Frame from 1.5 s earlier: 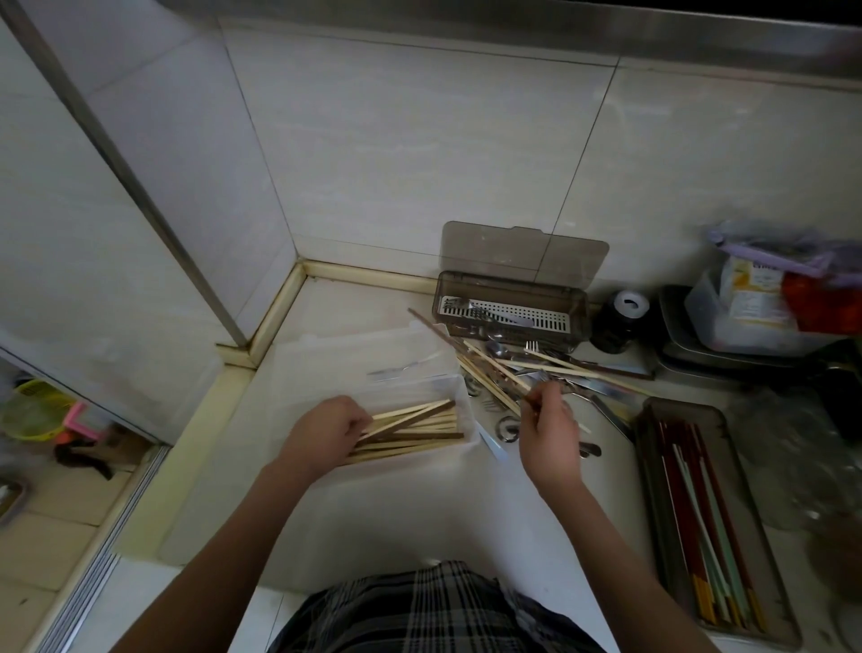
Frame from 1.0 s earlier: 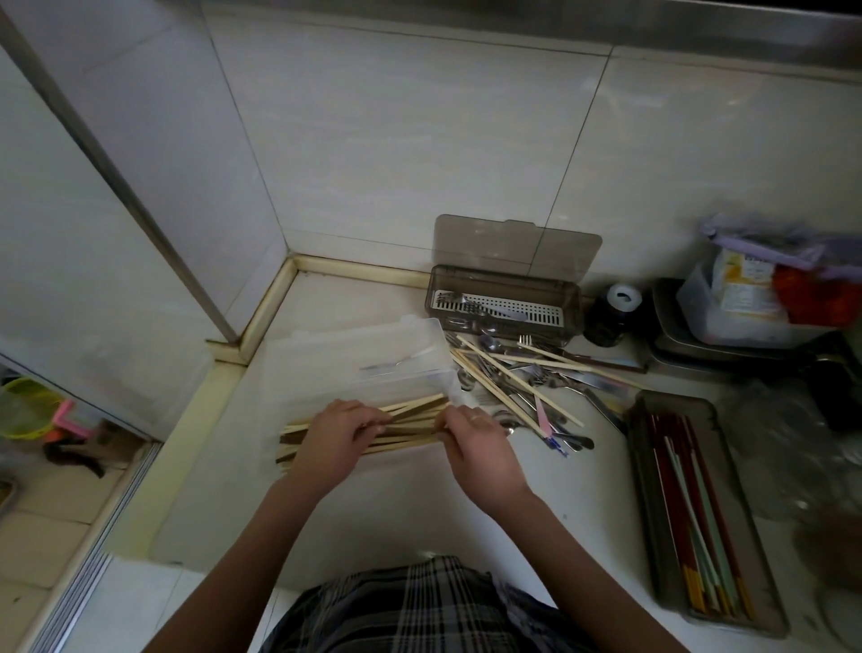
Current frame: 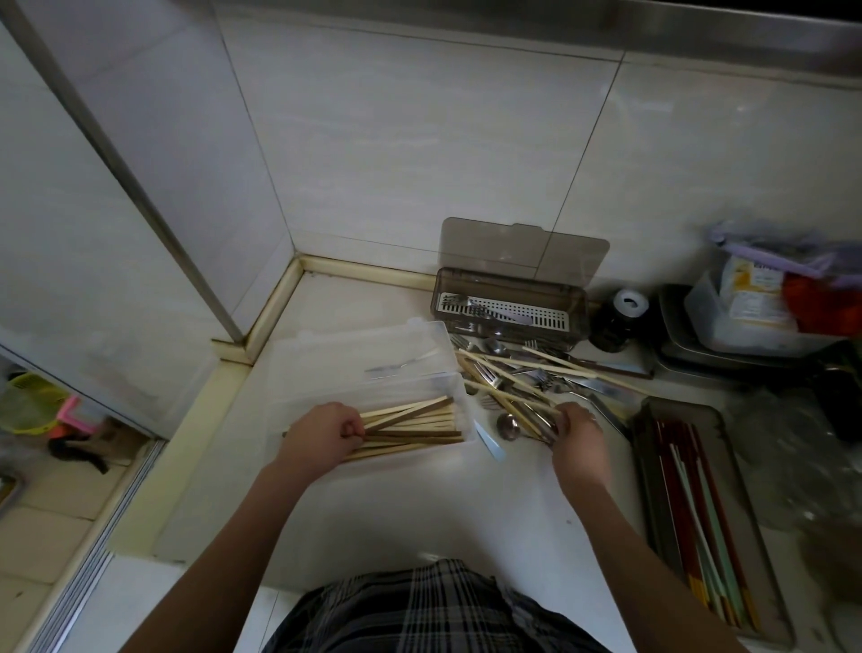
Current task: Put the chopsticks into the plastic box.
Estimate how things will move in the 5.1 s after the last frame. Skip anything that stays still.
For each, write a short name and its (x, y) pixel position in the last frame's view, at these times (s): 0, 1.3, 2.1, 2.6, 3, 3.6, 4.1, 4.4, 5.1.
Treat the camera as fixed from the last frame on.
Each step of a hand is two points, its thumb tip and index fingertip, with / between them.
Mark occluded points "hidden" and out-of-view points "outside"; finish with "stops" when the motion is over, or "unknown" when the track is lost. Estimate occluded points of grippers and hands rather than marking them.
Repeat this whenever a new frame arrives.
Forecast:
light bamboo chopstick: (519, 381) (524, 379) (421, 406) (389, 419) (385, 421) hidden hidden hidden hidden
bamboo chopstick with blue patterned end: hidden hidden hidden hidden (503, 399) (495, 377) (395, 417) (375, 429) (380, 431)
light bamboo chopstick: hidden hidden hidden hidden hidden hidden hidden (500, 392) (509, 369)
left hand: (361, 440)/(363, 437) (369, 434)/(379, 425) (415, 395)/(427, 358) (368, 422)/(373, 421) (356, 430)/(369, 421) (356, 422)/(362, 397) (379, 419)/(384, 417) (348, 430)/(362, 422) (346, 427)/(363, 419)
right hand: (565, 417)/(553, 415) (557, 416)/(567, 420) (500, 396)/(486, 395) (535, 398)/(535, 395) (526, 423)/(531, 414) (529, 399)/(524, 394) (472, 396)/(472, 397) (529, 405)/(526, 406) (566, 411)/(558, 408)

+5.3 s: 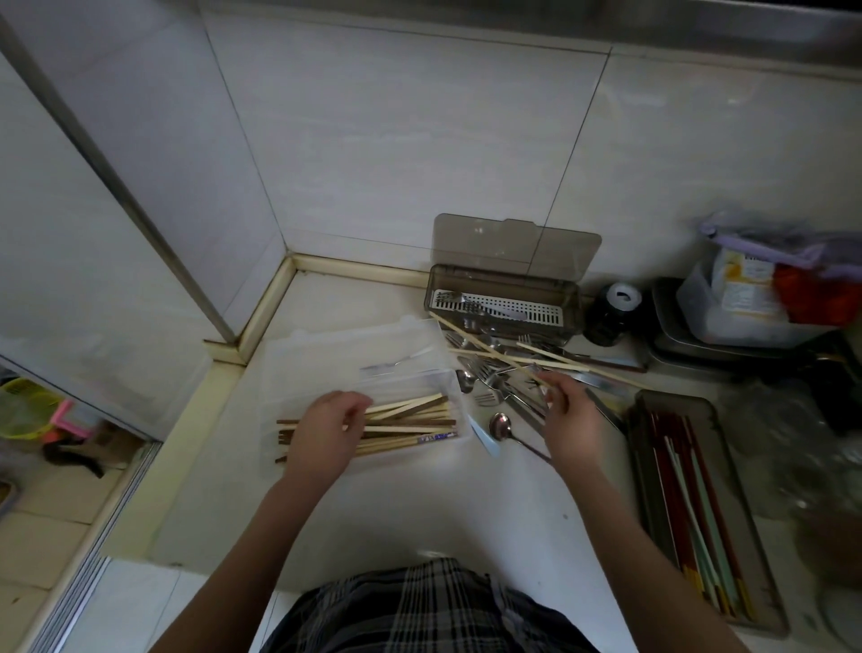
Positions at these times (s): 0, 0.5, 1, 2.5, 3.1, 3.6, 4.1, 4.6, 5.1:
light bamboo chopstick: (493, 351) (383, 353) (386, 418) (380, 418) hidden hidden hidden hidden hidden
light bamboo chopstick: (520, 359) (520, 359) (520, 359) (390, 434) (378, 429) stops
light bamboo chopstick: (579, 365) (579, 365) (579, 365) (579, 365) (581, 366) (564, 385) (524, 365) (407, 405) (381, 415)
dark brown chopstick: hidden hidden (585, 357) (585, 357) (585, 357) (585, 357) (585, 357) (585, 357) (539, 405)
left hand: (359, 408)/(370, 401) (383, 348)/(396, 355) (389, 423)/(382, 424) (392, 434)/(386, 432) (374, 428)/(372, 423) (375, 429)/(374, 428) (367, 425)/(372, 426) (371, 421)/(372, 420) (337, 431)/(343, 428)
right hand: (557, 393)/(539, 377) (452, 414)/(441, 406) (532, 380)/(527, 377) (481, 398)/(463, 379) (594, 391)/(597, 359) (581, 388)/(578, 376) (556, 395)/(532, 363) (469, 390)/(464, 379) (577, 415)/(563, 398)

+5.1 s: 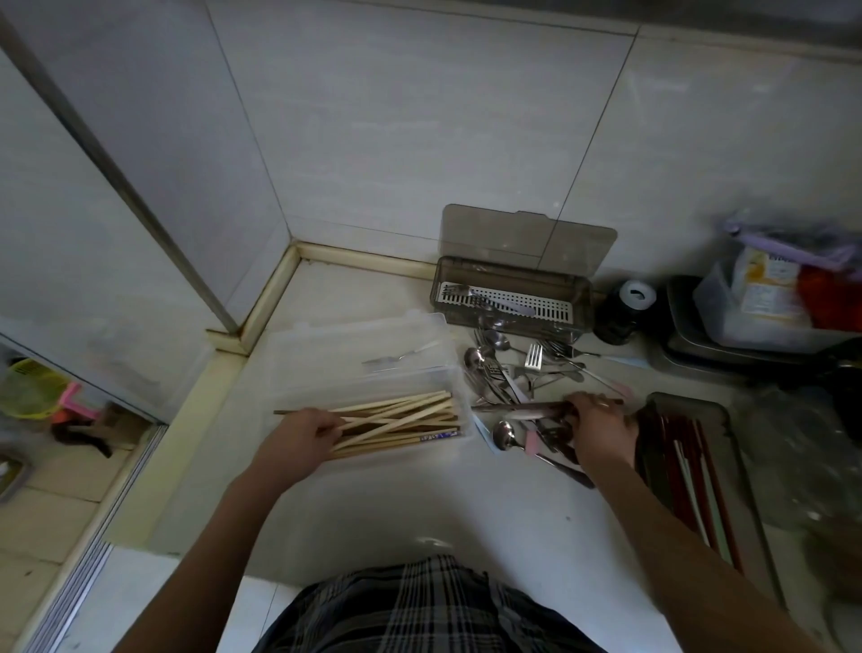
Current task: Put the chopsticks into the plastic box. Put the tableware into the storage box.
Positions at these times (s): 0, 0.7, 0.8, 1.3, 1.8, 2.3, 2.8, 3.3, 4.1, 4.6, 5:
clear plastic box with hinged lid: (368, 412) (368, 412) (368, 412) (368, 412) (368, 412) (368, 412) (367, 417) (317, 398) (288, 390) stops
smoky gray storage box with lid: (510, 299) (510, 299) (510, 299) (510, 299) (510, 299) (510, 299) (510, 299) (510, 299) (512, 324) (508, 337) (509, 327)
dark brown chopstick: (545, 405) (409, 398) (397, 405) (393, 408) (391, 411) (384, 419) (387, 416) hidden hidden hidden hidden
small fork with pale yellow handle: (401, 354) (401, 354) (401, 354) (401, 354) (401, 354) (401, 354) (401, 354) (401, 354) (401, 354) (443, 347) (476, 341)
left hand: (339, 427)/(345, 423) (335, 408)/(348, 394) (369, 410)/(373, 395) (367, 414)/(376, 409) (360, 418)/(365, 411) (358, 429)/(355, 427) (411, 459)/(405, 424) (362, 409)/(365, 402) (360, 379)/(362, 353) (410, 370)/(416, 349) (414, 396)/(436, 378)
right hand: (585, 416)/(570, 397) (498, 401)/(473, 375) (461, 401)/(439, 385) (455, 403)/(443, 388) (449, 403)/(437, 395) (433, 412)/(438, 409) (465, 409)/(469, 395) (512, 381)/(514, 354) (540, 362)/(523, 351) (541, 376)/(521, 362) (541, 370)/(518, 343)

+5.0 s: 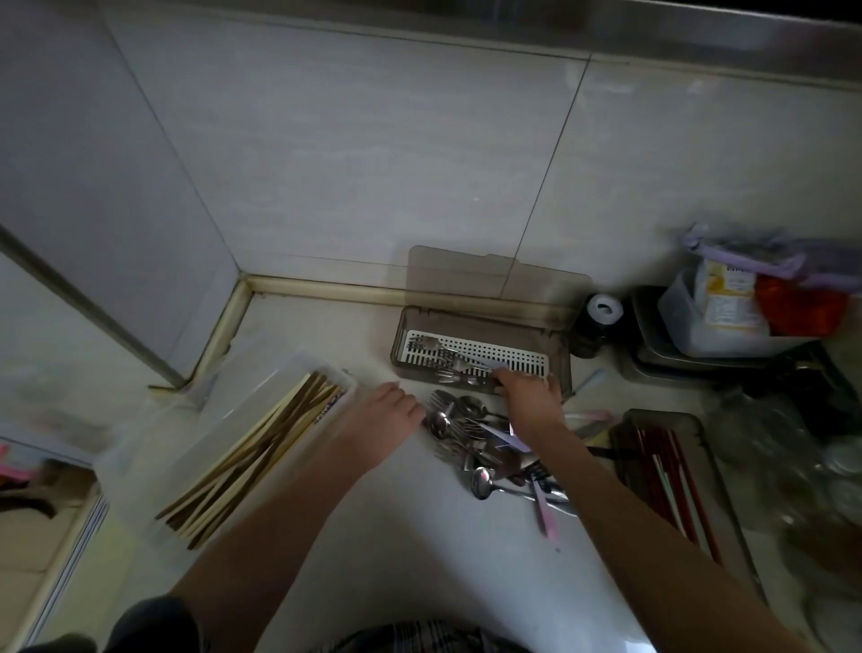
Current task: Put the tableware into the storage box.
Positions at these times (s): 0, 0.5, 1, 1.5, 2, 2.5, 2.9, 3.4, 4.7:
smoky gray storage box with lid: (481, 353) (482, 355) (481, 349) (467, 345) (454, 345) (475, 391) (481, 371) (483, 362) (477, 391)
small fork with pale yellow handle: (453, 385) (491, 372) (528, 364) hidden hidden hidden hidden (503, 377) (503, 377)
small fork with light blue handle: (579, 389) (579, 389) (579, 389) (559, 402) (542, 414) (534, 432) (527, 447) (518, 467) (508, 462)
steel table knife: (560, 456) (560, 456) (560, 456) (560, 456) (491, 490) (461, 566) (479, 572) stops
fork with bright pink handle: (541, 502) (541, 502) (541, 502) (541, 502) (560, 446) (562, 528) (555, 523) (548, 519) (548, 519)
long steel spoon: (520, 495) (520, 495) (520, 495) (520, 495) (527, 497) (508, 544) stops
left hand: (389, 437)/(410, 415) (465, 403)/(483, 375) (423, 369)/(428, 334) (413, 378)/(415, 361) (405, 384)/(410, 376) (411, 413)/(409, 413) (427, 368)/(414, 366) (430, 358)/(423, 351) (425, 416)/(416, 413)
right hand: (517, 394)/(492, 368) (468, 388)/(462, 383) (539, 359)/(529, 363) (581, 395)/(584, 373) (505, 448)/(516, 403) (480, 467)/(480, 448) (529, 426)/(522, 422) (458, 475)/(452, 444) (493, 461)/(489, 455)

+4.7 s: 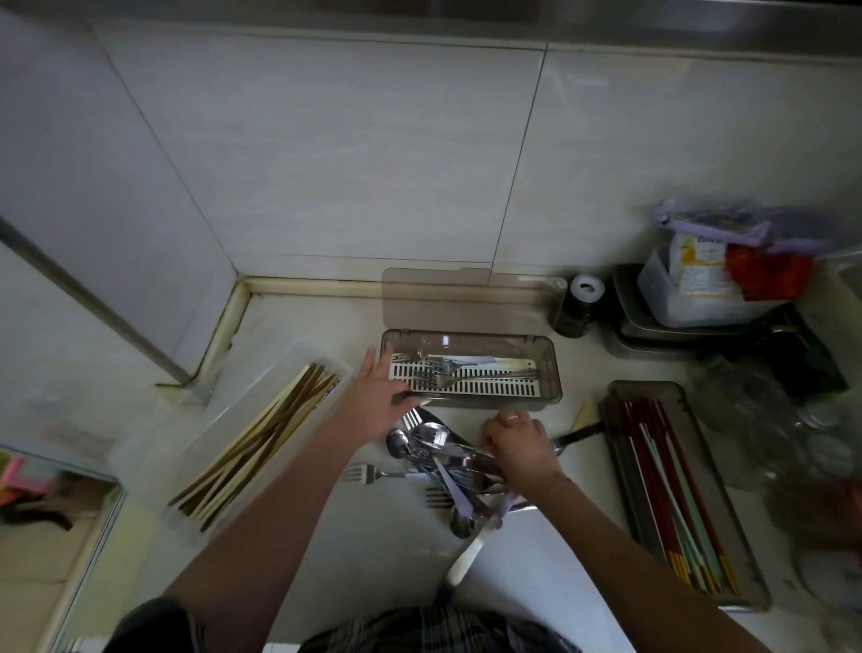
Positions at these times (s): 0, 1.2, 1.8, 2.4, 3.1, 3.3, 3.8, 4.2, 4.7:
small fork with light blue handle: (501, 438) (492, 384) hidden hidden hidden hidden hidden hidden hidden
small fork with pale pink handle: hidden (506, 462) (501, 372) (497, 389) stops
steel table knife: (475, 547) (475, 547) (475, 547) (475, 547) (501, 478) (505, 399) (478, 374) (469, 372) hidden
left hand: (419, 397)/(411, 396) (393, 384)/(395, 363) (389, 390)/(399, 364) (391, 383)/(399, 361) (392, 390)/(406, 387) (380, 373)/(396, 377) (388, 384)/(392, 390) (395, 386)/(389, 393) (394, 387)/(388, 396)
right hand: (486, 437)/(483, 432) (484, 452)/(488, 444) (514, 367)/(505, 365) (508, 465)/(506, 453) (525, 461)/(523, 468) (582, 403)/(579, 401) (545, 378)/(523, 369) (604, 440)/(584, 424) (570, 459)/(556, 439)

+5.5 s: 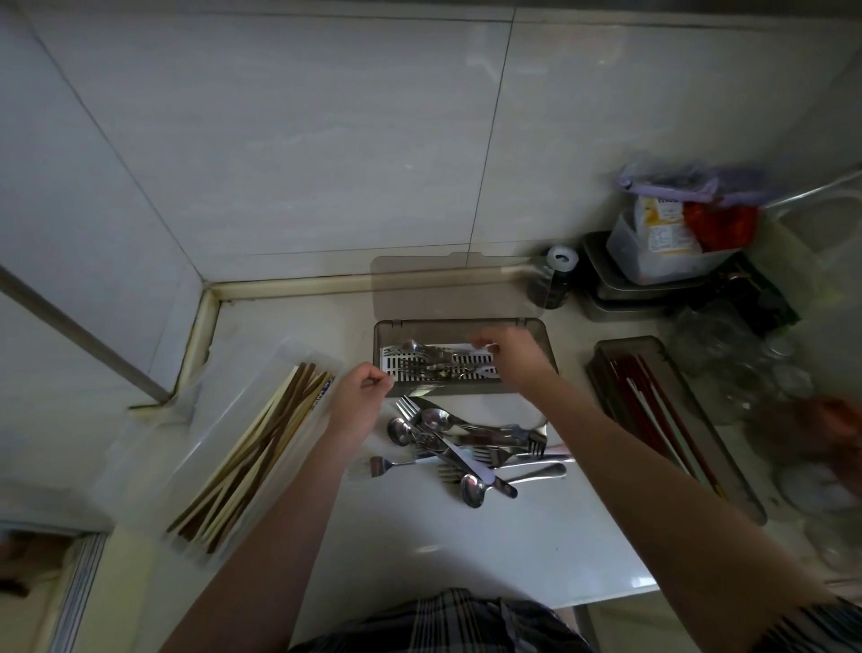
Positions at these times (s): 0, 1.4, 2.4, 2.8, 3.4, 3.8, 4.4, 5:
small fork with yellow handle: (541, 427) (511, 348) hidden hidden (490, 368) (490, 368) (490, 368) hidden
steel spoon: (419, 436) (418, 441) (448, 364) (452, 356) stops
small fork with light blue handle: (411, 462) (411, 462) (411, 462) (414, 462) (418, 454) (416, 451) (441, 419) (469, 355)
left hand: (392, 376)/(389, 382) (394, 419)/(396, 415) (384, 397)/(391, 393) (393, 464)/(398, 461) (398, 458)/(401, 462) (390, 459)/(392, 460) (406, 414)/(411, 424) (412, 457)/(435, 444)
right hand: (499, 354)/(473, 345) (514, 357)/(482, 335) (503, 368)/(486, 359) (510, 362)/(479, 345) (479, 409)/(459, 395) (445, 454)/(436, 450) (481, 431)/(471, 418) (519, 372)/(480, 345)

